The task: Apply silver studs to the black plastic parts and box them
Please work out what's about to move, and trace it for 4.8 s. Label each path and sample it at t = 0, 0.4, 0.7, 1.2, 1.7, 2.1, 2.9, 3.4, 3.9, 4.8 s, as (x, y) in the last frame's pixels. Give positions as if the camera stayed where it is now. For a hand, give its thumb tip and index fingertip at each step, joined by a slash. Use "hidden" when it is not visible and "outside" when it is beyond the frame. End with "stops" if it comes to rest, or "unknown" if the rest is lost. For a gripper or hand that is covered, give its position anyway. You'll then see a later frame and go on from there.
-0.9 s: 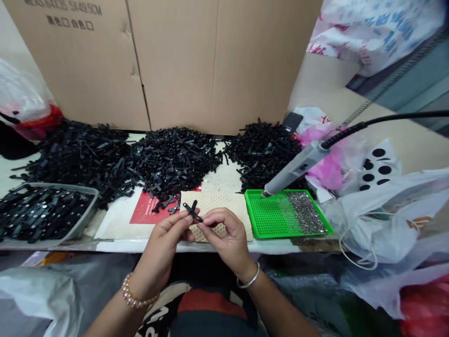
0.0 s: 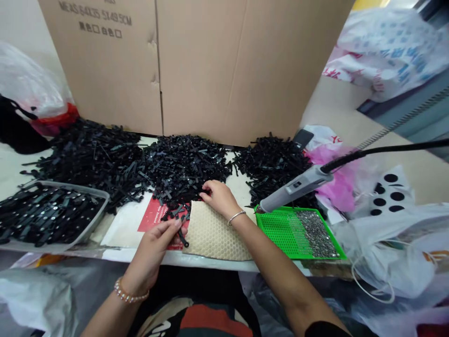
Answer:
flat black plastic strip: (177, 223) (178, 217) (187, 218) (209, 231) (217, 246) (214, 246) (216, 238) (217, 238) (215, 235) (209, 228)
black plastic link with eyelets: (180, 233) (180, 227) (188, 232) (209, 245) (215, 264) (212, 265) (216, 254) (219, 253) (217, 253) (206, 226)
black plastic cross piece: (206, 192) (213, 186) (203, 213) (213, 223) (216, 229) (217, 228) (215, 222) (218, 222) (215, 222) (211, 225)
left hand: (185, 222)/(186, 227) (184, 218)/(186, 222) (189, 218)/(195, 220) (212, 235)/(214, 239) (221, 248)/(223, 253) (216, 247)/(219, 251) (222, 239)/(221, 246) (222, 239)/(223, 245) (219, 237)/(221, 243) (212, 234)/(205, 229)
right hand: (202, 195)/(201, 191) (210, 187)/(207, 185) (212, 211)/(208, 208) (216, 232)/(213, 218) (220, 233)/(217, 219) (223, 229)/(219, 218) (220, 228)/(220, 214) (218, 229)/(215, 210) (217, 227)/(215, 209) (218, 241)/(217, 229)

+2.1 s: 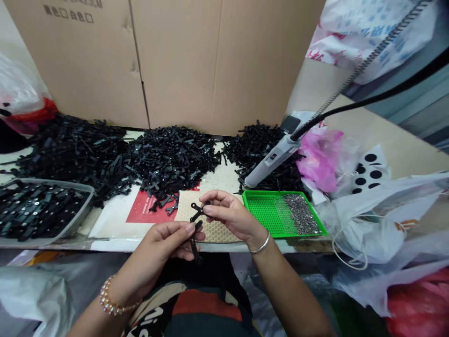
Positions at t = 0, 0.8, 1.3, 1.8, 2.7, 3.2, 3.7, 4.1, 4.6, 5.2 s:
grey electric screwdriver: (272, 160) (272, 160) (272, 160) (272, 160) (272, 160) (272, 160) (318, 179) (316, 171) (308, 175) (307, 174)
flat black plastic strip: (196, 227) (199, 220) (200, 221) (198, 218) (193, 212) (208, 214) (235, 211) stops
black plastic link with eyelets: (194, 244) (199, 235) (202, 234) (201, 234) (191, 211) (206, 214) (234, 210) stops
black plastic cross piece: (199, 211) (198, 206) (201, 206) (199, 206) (195, 209) (210, 212) (237, 209) stops
left hand: (197, 228)/(202, 233) (203, 220)/(204, 228) (204, 220)/(207, 227) (202, 220)/(205, 226) (197, 219)/(190, 214) (214, 212)/(206, 214) (242, 212)/(234, 210) stops
right hand: (204, 211)/(202, 202) (201, 211)/(203, 199) (201, 212)/(199, 196) (200, 210)/(199, 195) (201, 223)/(201, 213) (275, 207)/(316, 194) (293, 179)/(300, 171) (295, 171)/(295, 168) (289, 173)/(290, 171) (286, 174)/(287, 173)

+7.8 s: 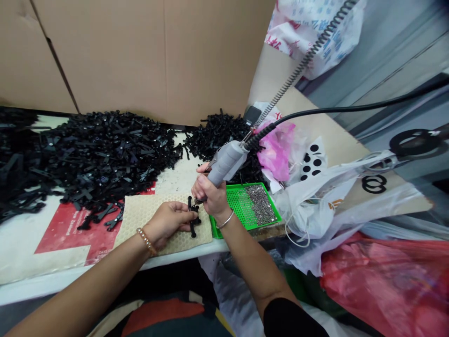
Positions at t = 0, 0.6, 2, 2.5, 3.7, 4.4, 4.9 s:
grey electric screwdriver: (221, 169) (272, 165) (264, 167) (264, 166) (244, 183) (237, 184) (234, 187)
right hand: (199, 176)/(200, 172) (253, 164)/(256, 160) (248, 166)/(251, 163) (248, 165)/(252, 163) (220, 186)/(219, 171) (214, 186)/(216, 170) (210, 190)/(212, 180)

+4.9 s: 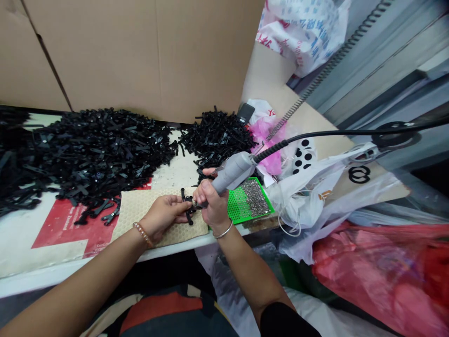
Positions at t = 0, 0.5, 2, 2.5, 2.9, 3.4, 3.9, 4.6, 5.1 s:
grey electric screwdriver: (227, 178) (218, 176) (259, 161) (258, 161) (240, 164) (226, 166) (224, 167) (213, 169) (223, 183)
black plastic cross piece: (189, 205) (189, 205) (192, 204) (191, 203) (190, 204) (190, 204) (191, 204) (189, 204) (185, 196)
right hand: (204, 182)/(206, 172) (190, 191)/(189, 181) (244, 161)/(247, 157) (244, 160)/(247, 158) (220, 165)/(218, 157) (204, 169)/(207, 162) (202, 170)/(206, 162) (189, 178)/(192, 173) unknown

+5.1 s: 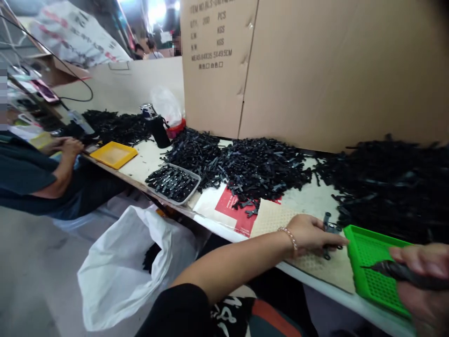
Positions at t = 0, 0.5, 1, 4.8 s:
flat black plastic strip: (330, 234) (158, 167) (160, 169) hidden
black plastic link with eyelets: (326, 235) (158, 167) (160, 169) hidden
black plastic cross piece: (333, 231) (159, 167) (162, 169) hidden
left hand: (360, 248)/(335, 240) (164, 167)/(165, 167) (164, 171)/(160, 168) (174, 157)/(174, 154)

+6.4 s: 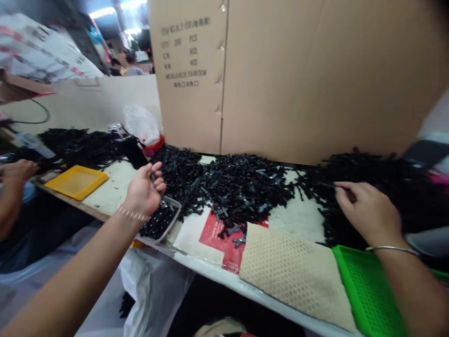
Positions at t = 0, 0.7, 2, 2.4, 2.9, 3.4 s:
flat black plastic strip: (152, 174) (253, 254) (279, 273) (278, 272) (232, 254) (236, 247)
black plastic link with eyelets: (330, 185) (297, 265) (278, 278) (276, 277) (240, 271) (239, 266)
left hand: (154, 170)/(161, 167) (248, 249)/(240, 224) (283, 286)/(279, 288) (286, 279)/(283, 281) (241, 248)/(244, 261) (236, 247)/(247, 252)
right hand: (336, 191)/(331, 189) (296, 272)/(282, 261) (286, 294)/(279, 283) (281, 296)/(272, 282) (264, 211)/(261, 206) unknown

